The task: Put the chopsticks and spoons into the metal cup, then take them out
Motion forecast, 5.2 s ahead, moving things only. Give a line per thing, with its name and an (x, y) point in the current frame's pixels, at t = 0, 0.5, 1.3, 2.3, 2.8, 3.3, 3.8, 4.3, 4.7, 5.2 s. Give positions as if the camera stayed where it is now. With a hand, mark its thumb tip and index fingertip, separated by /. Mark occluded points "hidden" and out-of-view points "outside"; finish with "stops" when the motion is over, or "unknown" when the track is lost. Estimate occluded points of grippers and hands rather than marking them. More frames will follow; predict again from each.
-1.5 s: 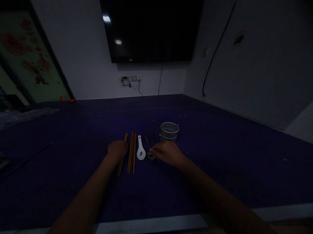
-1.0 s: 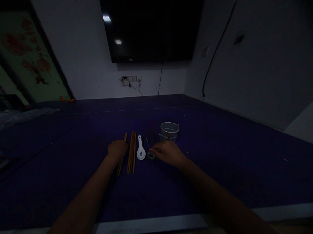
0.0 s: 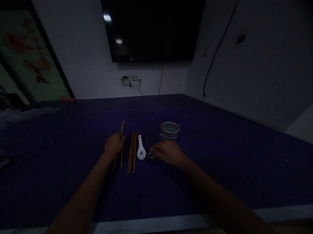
pair of light wooden chopsticks: (120, 144) (103, 127) (116, 124) (119, 123) (120, 124) (120, 125) (143, 133) (155, 139) (173, 130) (199, 121)
left hand: (122, 137)/(122, 140) (102, 124)/(104, 125) (120, 125)/(120, 122) (123, 127)/(125, 127) (124, 127)/(126, 128) (124, 128)/(126, 129) (136, 138)/(141, 133) (145, 144)/(154, 136) (145, 143)/(149, 134) (141, 137)/(140, 127)
right hand: (151, 150)/(155, 153) (151, 150)/(155, 152) (151, 150)/(155, 153) (151, 150)/(155, 152) (151, 150)/(155, 153) (151, 150)/(155, 153) (151, 144)/(150, 141) (161, 133)/(152, 133) (178, 123)/(169, 127) (200, 117)/(191, 120)

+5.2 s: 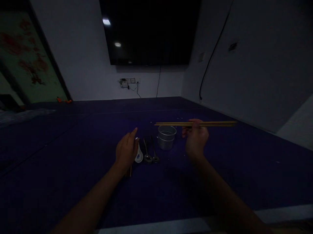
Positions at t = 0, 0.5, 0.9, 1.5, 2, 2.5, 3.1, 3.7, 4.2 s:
pair of light wooden chopsticks: (195, 124) (187, 122) (180, 122) stops
left hand: (138, 140)/(137, 129) (136, 141)/(136, 132) (136, 141)/(136, 133) (134, 141)/(134, 134) (133, 140)/(132, 137) (129, 144)/(126, 148) stops
right hand: (196, 120)/(187, 123) (183, 120)/(179, 124) (174, 122)/(172, 127) (175, 121)/(171, 126) (175, 121)/(173, 125) (188, 128)/(192, 121) (147, 154)/(151, 158) stops

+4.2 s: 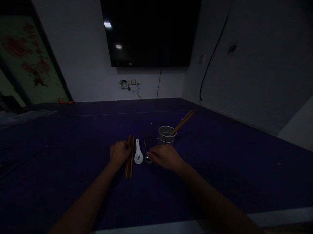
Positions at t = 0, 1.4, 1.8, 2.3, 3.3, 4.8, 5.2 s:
pair of reddish-brown wooden chopsticks: (128, 157) (123, 156) (123, 157) (126, 150) (160, 140) (185, 126) (185, 126)
left hand: (129, 147)/(128, 148) (128, 148)/(124, 151) (126, 148)/(123, 151) (130, 142)/(126, 145) (152, 151)/(146, 153) (145, 147)/(140, 151) (144, 146)/(139, 151)
right hand: (148, 154)/(152, 158) (148, 154)/(152, 157) (149, 154)/(153, 157) (148, 153)/(149, 156) (158, 134)/(152, 141) (177, 125)/(178, 134) (176, 126)/(178, 135)

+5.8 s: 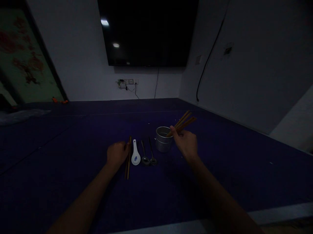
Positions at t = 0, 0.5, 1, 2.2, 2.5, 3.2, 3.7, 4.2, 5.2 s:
pair of brown wooden chopsticks: (128, 158) (128, 158) (128, 158) (123, 155) (122, 155) (121, 156) (120, 156) (122, 151) (150, 149)
left hand: (129, 144)/(125, 150) (131, 148)/(127, 153) (131, 148)/(127, 153) (126, 147)/(123, 151) (124, 148)/(122, 151) (124, 149)/(121, 151) (123, 149)/(121, 151) (127, 142)/(125, 143) (150, 149)/(149, 153)
right hand: (171, 128)/(175, 138) (150, 146)/(156, 154) (142, 156)/(149, 160) (143, 156)/(149, 160) (143, 156)/(149, 160) (143, 156)/(149, 160) (143, 156)/(149, 160) (144, 155)/(148, 159) (155, 135)/(151, 141)

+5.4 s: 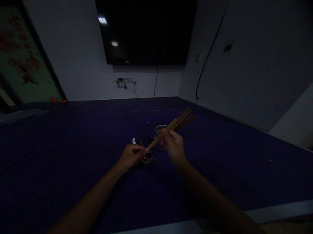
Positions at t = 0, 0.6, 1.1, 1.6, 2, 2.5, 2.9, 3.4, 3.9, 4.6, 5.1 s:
pair of brown wooden chopsticks: (156, 140) (192, 132) (184, 127) (180, 125) (179, 124) (179, 124) (179, 124) (179, 124) (179, 124) (172, 120) (169, 117)
left hand: (149, 149)/(149, 154) (136, 137)/(136, 139) (128, 135)/(130, 141) (130, 135)/(131, 141) (130, 135)/(131, 141) (130, 136)/(131, 141) (130, 135)/(130, 141) (130, 135)/(130, 141) (131, 136)/(132, 142) (145, 151)/(146, 145) (144, 151)/(145, 146)
right hand: (162, 129)/(157, 133) (181, 131)/(176, 129) (176, 125)/(176, 125) (171, 126)/(170, 129) (169, 128)/(169, 129) (170, 128)/(170, 130) (173, 127)/(170, 128) (173, 127)/(177, 130) (169, 127)/(171, 126) (166, 118)/(165, 120) (163, 115)/(163, 117)

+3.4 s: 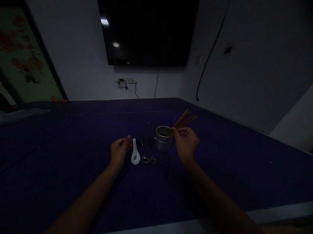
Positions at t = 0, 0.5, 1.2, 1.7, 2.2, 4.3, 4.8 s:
pair of brown wooden chopsticks: (180, 125) (179, 125) (173, 121) (169, 118) (170, 119) stops
left hand: (131, 135)/(131, 142) (132, 136)/(132, 142) (145, 151)/(146, 146) (145, 152)/(146, 147) (145, 152)/(146, 148) (133, 142)/(130, 148) (134, 143)/(133, 149)
right hand: (174, 128)/(178, 131) (170, 128)/(172, 127) (167, 119)/(166, 121) (164, 116)/(164, 117) (165, 120)/(164, 117) (172, 129)/(164, 133) unknown

